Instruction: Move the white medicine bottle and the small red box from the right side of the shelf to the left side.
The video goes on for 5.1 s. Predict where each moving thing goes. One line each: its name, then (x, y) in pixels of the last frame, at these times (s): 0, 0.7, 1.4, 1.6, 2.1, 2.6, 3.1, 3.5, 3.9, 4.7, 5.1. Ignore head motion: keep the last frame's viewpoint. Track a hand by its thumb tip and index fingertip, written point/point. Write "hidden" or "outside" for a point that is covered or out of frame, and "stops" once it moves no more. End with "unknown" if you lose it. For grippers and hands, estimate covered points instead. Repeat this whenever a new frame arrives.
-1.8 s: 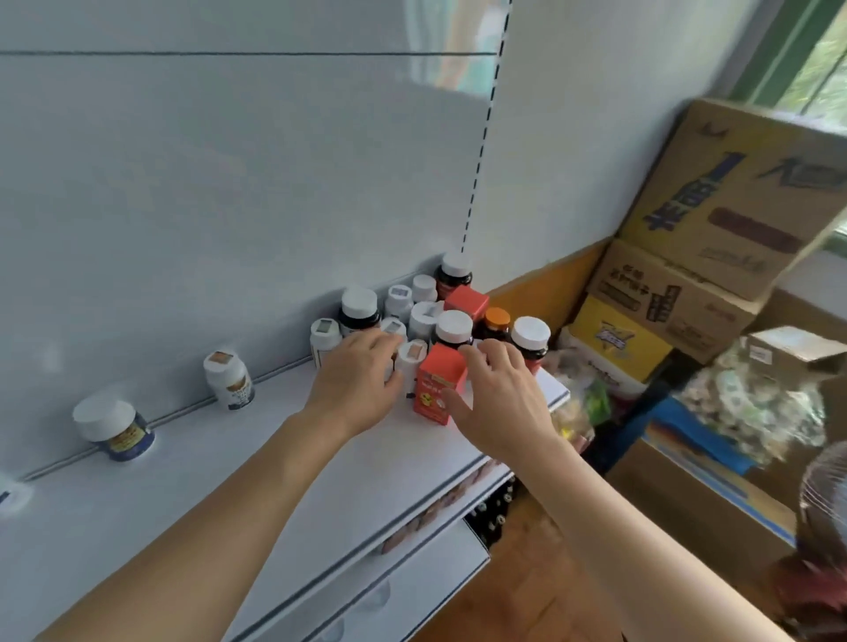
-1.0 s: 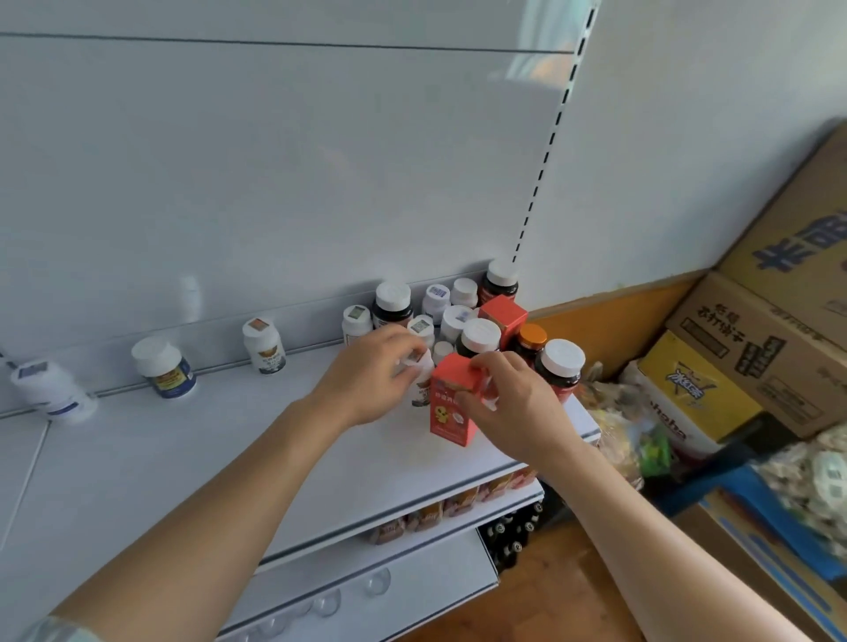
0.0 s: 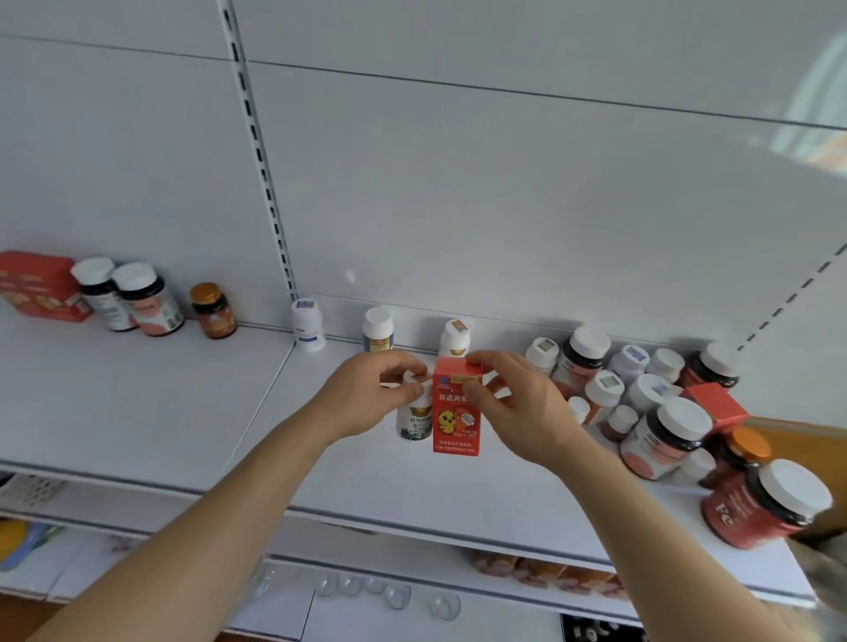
white medicine bottle with green and orange label: (414, 408) (413, 377) (462, 363) hidden hidden hidden (453, 343) stops
small red box with yellow cartoon: (458, 406) (463, 412) (526, 389) (526, 380) (528, 376) (504, 366) (311, 374) (136, 377) (16, 330) (26, 315) (39, 314)
left hand: (420, 386)/(428, 371) (423, 362)/(427, 345) (487, 341)/(491, 341) (481, 345)/(486, 340) (465, 349)/(473, 346) (456, 333)/(454, 315) (247, 361)/(238, 333) (37, 384)/(27, 342) outside outside outside
right hand: (469, 379)/(469, 353) (475, 407)/(484, 381) (541, 389)/(544, 364) (542, 378)/(544, 356) (546, 373)/(544, 351) (521, 364)/(518, 336) (312, 376)/(305, 343) (108, 379)/(108, 342) outside outside outside

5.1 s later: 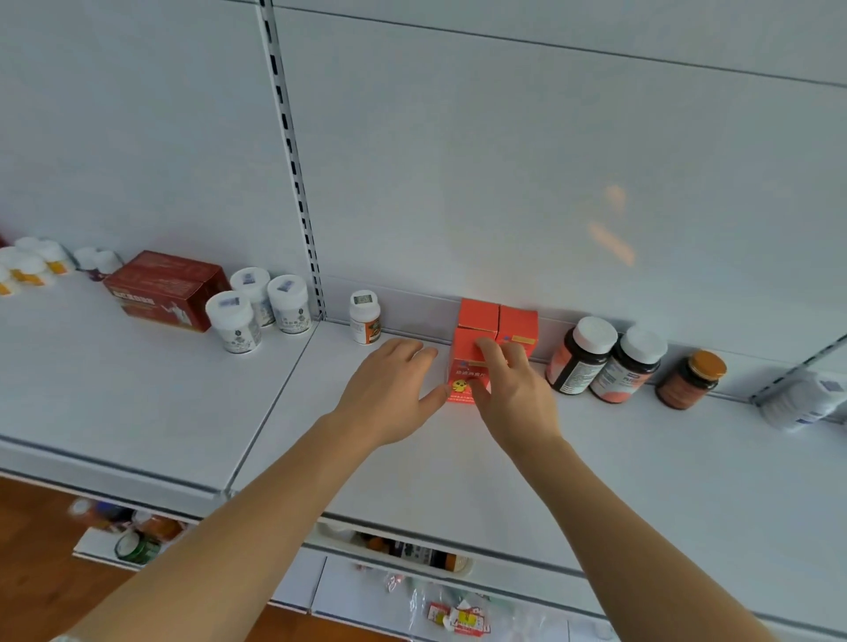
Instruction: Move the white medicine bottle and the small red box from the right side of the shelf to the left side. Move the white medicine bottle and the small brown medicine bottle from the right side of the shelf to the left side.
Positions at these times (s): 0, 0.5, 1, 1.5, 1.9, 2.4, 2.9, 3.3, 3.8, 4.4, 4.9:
left hand: (447, 383)/(432, 347) (458, 379)/(439, 354) (580, 397)/(560, 364) outside outside outside outside outside outside outside outside
right hand: (476, 385)/(482, 350) (477, 384)/(488, 359) (608, 424)/(640, 378) outside outside outside outside outside outside outside outside

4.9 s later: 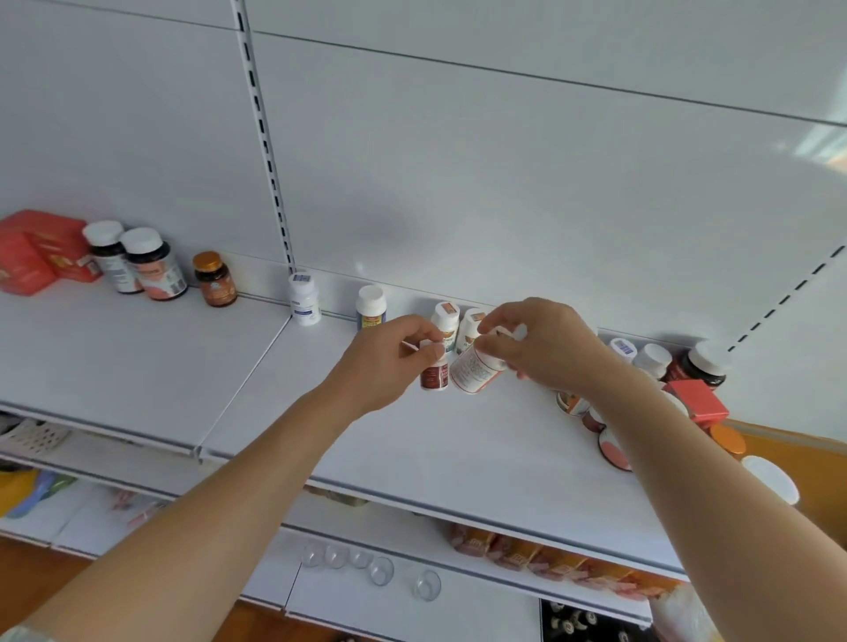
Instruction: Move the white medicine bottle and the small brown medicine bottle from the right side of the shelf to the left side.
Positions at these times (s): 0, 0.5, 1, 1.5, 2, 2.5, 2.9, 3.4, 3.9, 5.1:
small brown bottle with white cap: (434, 367) (370, 373) (155, 356) outside outside outside outside outside outside outside
white medicine bottle with bright orange label: (479, 364) (425, 374) (240, 361) (6, 294) outside outside outside outside outside outside
left hand: (439, 346)/(440, 342) (377, 349)/(378, 343) (173, 327)/(183, 325) outside outside outside outside outside outside outside
right hand: (478, 337)/(480, 334) (410, 334)/(445, 344) (204, 323)/(237, 313) outside outside outside outside outside outside outside

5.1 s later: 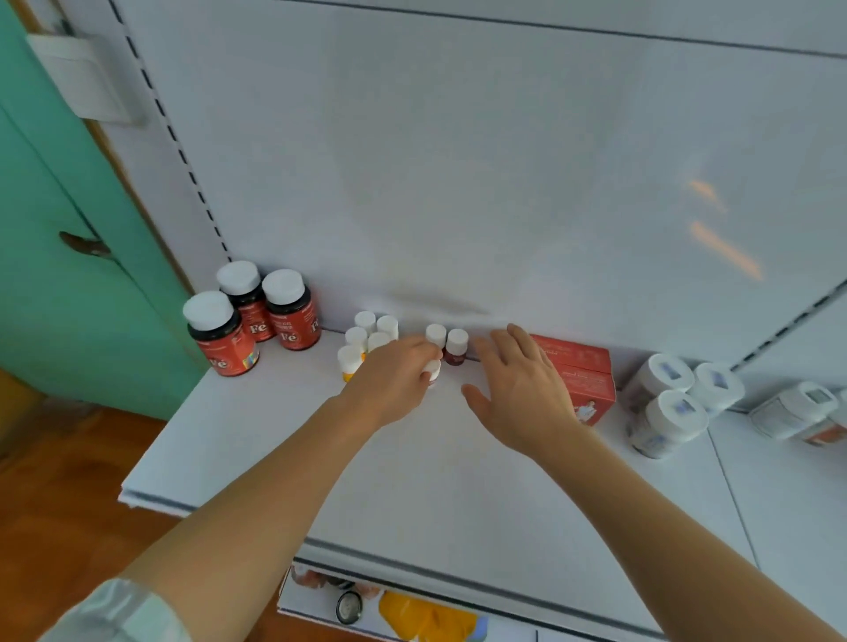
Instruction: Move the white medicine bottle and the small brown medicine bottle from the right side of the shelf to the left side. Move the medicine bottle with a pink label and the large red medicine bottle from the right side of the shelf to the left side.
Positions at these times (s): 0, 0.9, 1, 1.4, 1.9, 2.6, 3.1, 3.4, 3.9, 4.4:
left hand: (422, 369)/(430, 373) (415, 355)/(428, 357) (419, 355)/(427, 356) (474, 360)/(477, 341) outside outside outside outside outside outside
right hand: (465, 383)/(478, 340) (467, 388)/(493, 348) (469, 389)/(495, 350) (502, 407)/(536, 364) outside outside unknown

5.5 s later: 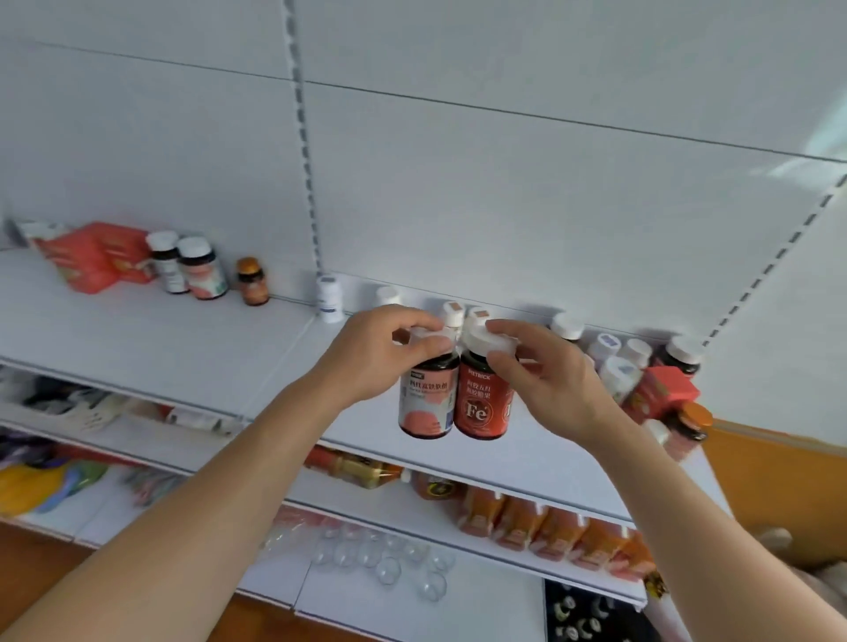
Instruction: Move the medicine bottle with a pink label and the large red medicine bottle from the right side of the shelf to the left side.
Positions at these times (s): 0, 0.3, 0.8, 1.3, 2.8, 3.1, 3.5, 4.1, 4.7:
dark medicine bottle with pink label: (429, 388) (295, 384) (167, 310) (123, 272) (153, 274) stops
large red Fe medicine bottle: (483, 389) (348, 376) (216, 301) (165, 274) (115, 274) outside outside outside outside
left hand: (448, 339)/(445, 325) (303, 337)/(301, 320) (169, 272)/(167, 258) (122, 247)/(122, 231) (93, 248)/(94, 232) outside outside outside outside
right hand: (495, 353)/(489, 326) (347, 343)/(347, 316) (209, 278)/(206, 256) (162, 264)/(162, 243) (107, 264)/(112, 244) outside outside outside outside

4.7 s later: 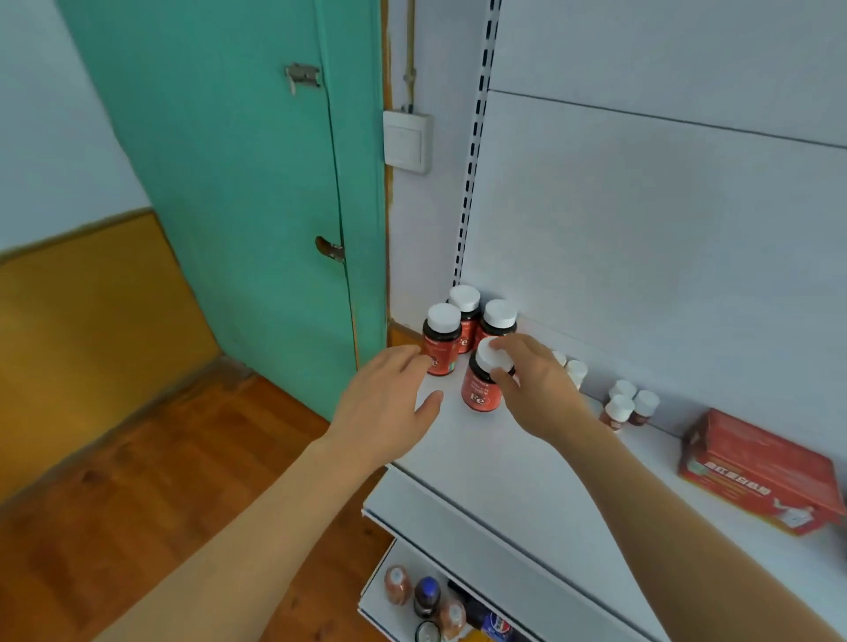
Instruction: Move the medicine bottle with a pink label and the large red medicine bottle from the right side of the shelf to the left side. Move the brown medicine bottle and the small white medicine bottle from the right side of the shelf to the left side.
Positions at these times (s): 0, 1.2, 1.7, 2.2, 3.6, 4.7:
large red Fe medicine bottle: (487, 376) (472, 354) (472, 354) hidden hidden hidden
left hand: (440, 386)/(431, 352) (448, 321)/(452, 302) (674, 467)/(681, 419) outside unknown
right hand: (500, 371)/(496, 345) (494, 362)/(508, 335) (698, 527)/(786, 502) unknown

